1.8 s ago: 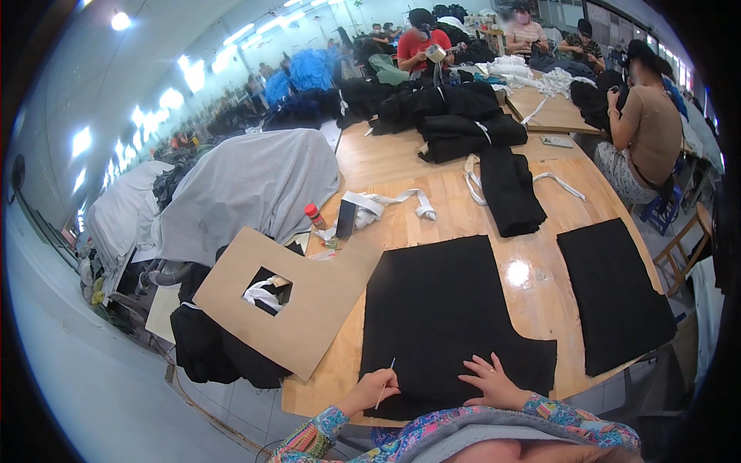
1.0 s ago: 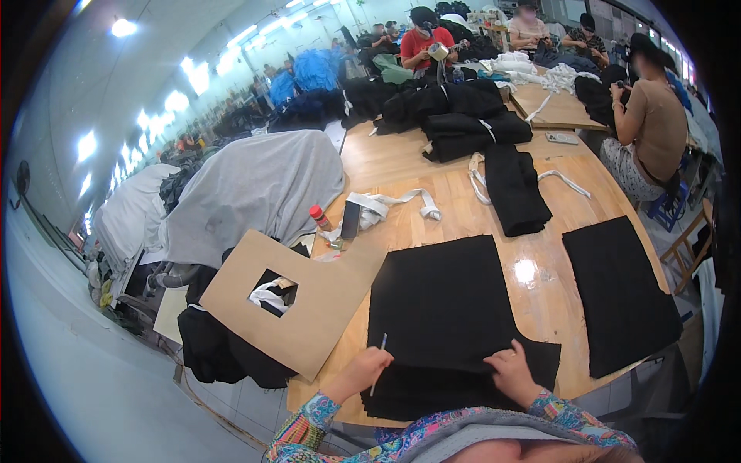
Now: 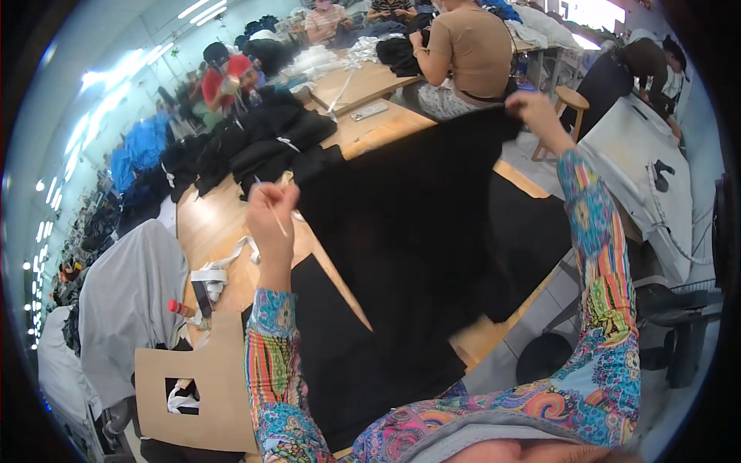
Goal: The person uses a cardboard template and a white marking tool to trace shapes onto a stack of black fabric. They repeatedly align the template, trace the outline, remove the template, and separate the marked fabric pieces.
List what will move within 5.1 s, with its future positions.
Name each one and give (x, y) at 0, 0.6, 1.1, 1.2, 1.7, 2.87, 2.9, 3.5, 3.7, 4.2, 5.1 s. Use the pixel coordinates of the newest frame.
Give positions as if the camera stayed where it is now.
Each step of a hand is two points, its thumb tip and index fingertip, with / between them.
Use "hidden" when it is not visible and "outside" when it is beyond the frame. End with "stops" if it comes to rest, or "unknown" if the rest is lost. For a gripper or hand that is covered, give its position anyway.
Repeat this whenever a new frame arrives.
black fabric piece: (405, 255) (473, 203) (483, 227) (495, 226) (483, 231) (458, 246) stops
cardboard template with pocket cutout: (206, 396) (206, 396) (206, 396) (206, 396) (206, 396) (206, 396) (206, 396) (206, 396) (206, 396) (213, 386) (167, 405)
thin white marking pen: (272, 210) (454, 269) (501, 303) (509, 305) (326, 364) hidden hidden hidden (277, 387) (227, 457) outside
left hand: (296, 190)/(286, 199) (460, 277)/(463, 276) (500, 316)/(502, 315) (504, 318)/(505, 317) (337, 359)/(334, 358) (429, 368)/(425, 364) (428, 369)/(423, 365) (425, 366)/(419, 362) (296, 391)/(290, 390) (226, 443)/(216, 453) (184, 457)/outside
right hand: (519, 110)/(511, 103) (563, 165)/(554, 162) (577, 209)/(572, 206) (585, 211)/(585, 210) (518, 218)/(523, 207) (326, 264)/(329, 261) (326, 264)/(329, 261) (329, 257)/(330, 248) (325, 310)/(317, 295) (391, 413)/(365, 396) (344, 349)/(318, 321)

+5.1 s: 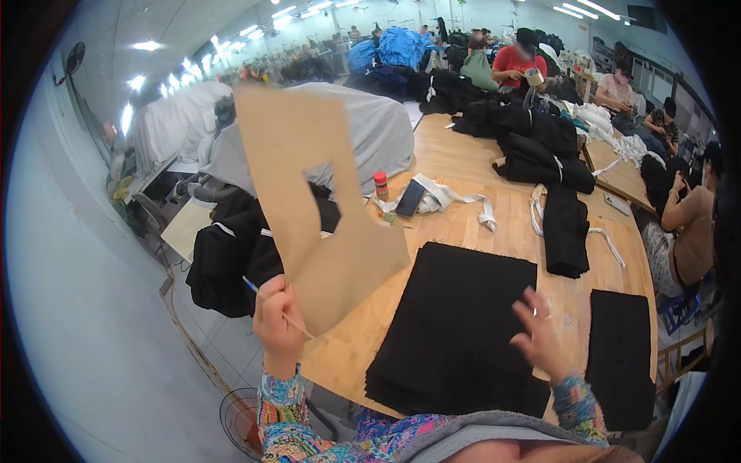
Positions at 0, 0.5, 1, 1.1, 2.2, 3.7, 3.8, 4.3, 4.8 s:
cardboard template with pocket cutout: (324, 237) (491, 312) (471, 351) (469, 349) (474, 346) (461, 345) stops
thin white marking pen: (279, 308) (378, 302) (405, 338) (404, 336) (408, 334) (383, 373) stops
left hand: (290, 289)/(285, 296) (401, 306)/(390, 304) (420, 339)/(415, 334) (418, 335)/(413, 328) (420, 333)/(415, 327) (392, 370)/(386, 370) stops
right hand: (507, 345)/(516, 309) (596, 237)/(615, 199) (452, 289)/(460, 262) (444, 288)/(453, 263) (437, 284)/(447, 259) (437, 298)/(445, 257) unknown

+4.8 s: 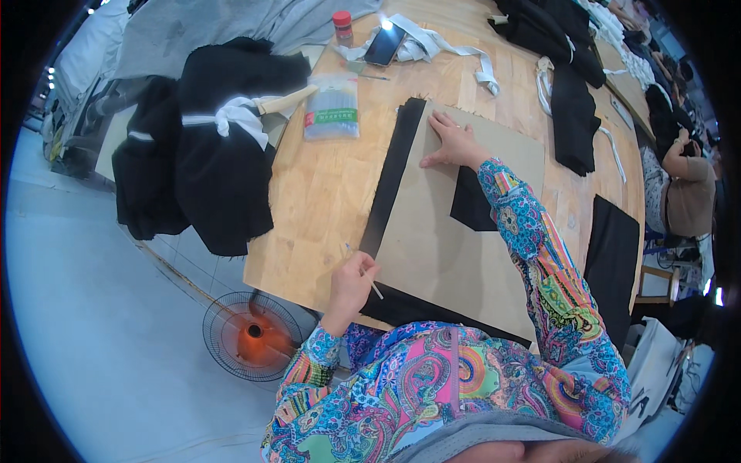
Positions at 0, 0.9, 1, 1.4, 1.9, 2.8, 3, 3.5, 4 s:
thin white marking pen: (365, 272) (417, 210) (419, 206) (411, 202) (476, 168) (457, 165) (423, 153) stops
left hand: (376, 266)/(370, 267) (427, 218)/(424, 206) (427, 218)/(423, 206) (422, 214)/(416, 203) (493, 170)/(492, 170) (471, 168)/(468, 165) (441, 156)/(439, 154) (437, 159)/(433, 156) (435, 158)/(431, 156)

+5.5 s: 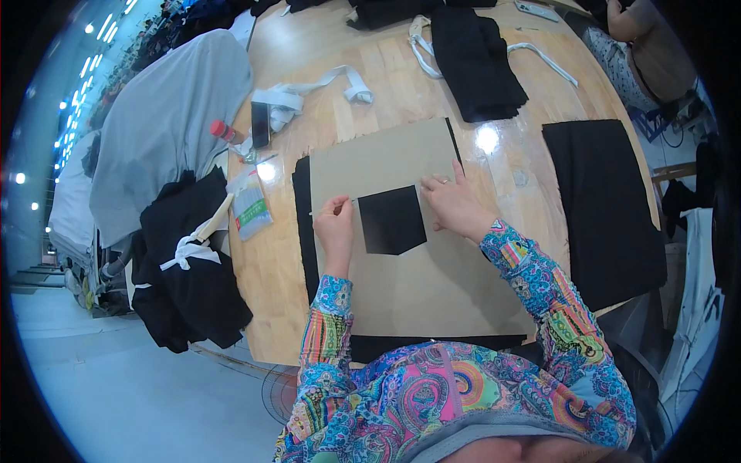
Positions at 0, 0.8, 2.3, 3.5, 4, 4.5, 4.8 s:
thin white marking pen: (333, 206) (345, 223) (366, 254) (405, 247) (381, 256) (380, 252) (391, 192)
left hand: (348, 199)/(348, 197) (358, 218)/(356, 215) (380, 251)/(378, 249) (421, 244)/(420, 240) (396, 253)/(395, 249) (395, 247)/(394, 244) (404, 189)/(403, 186)

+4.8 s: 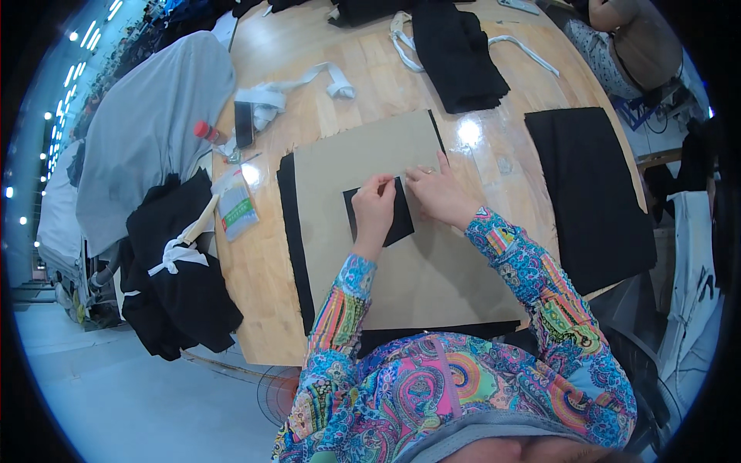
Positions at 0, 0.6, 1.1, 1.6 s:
thin white marking pen: (377, 185) (380, 185) (397, 237) (308, 274)
left hand: (390, 182)/(388, 179) (394, 180)/(392, 177) (409, 235)/(410, 231) (315, 257)/(313, 254)

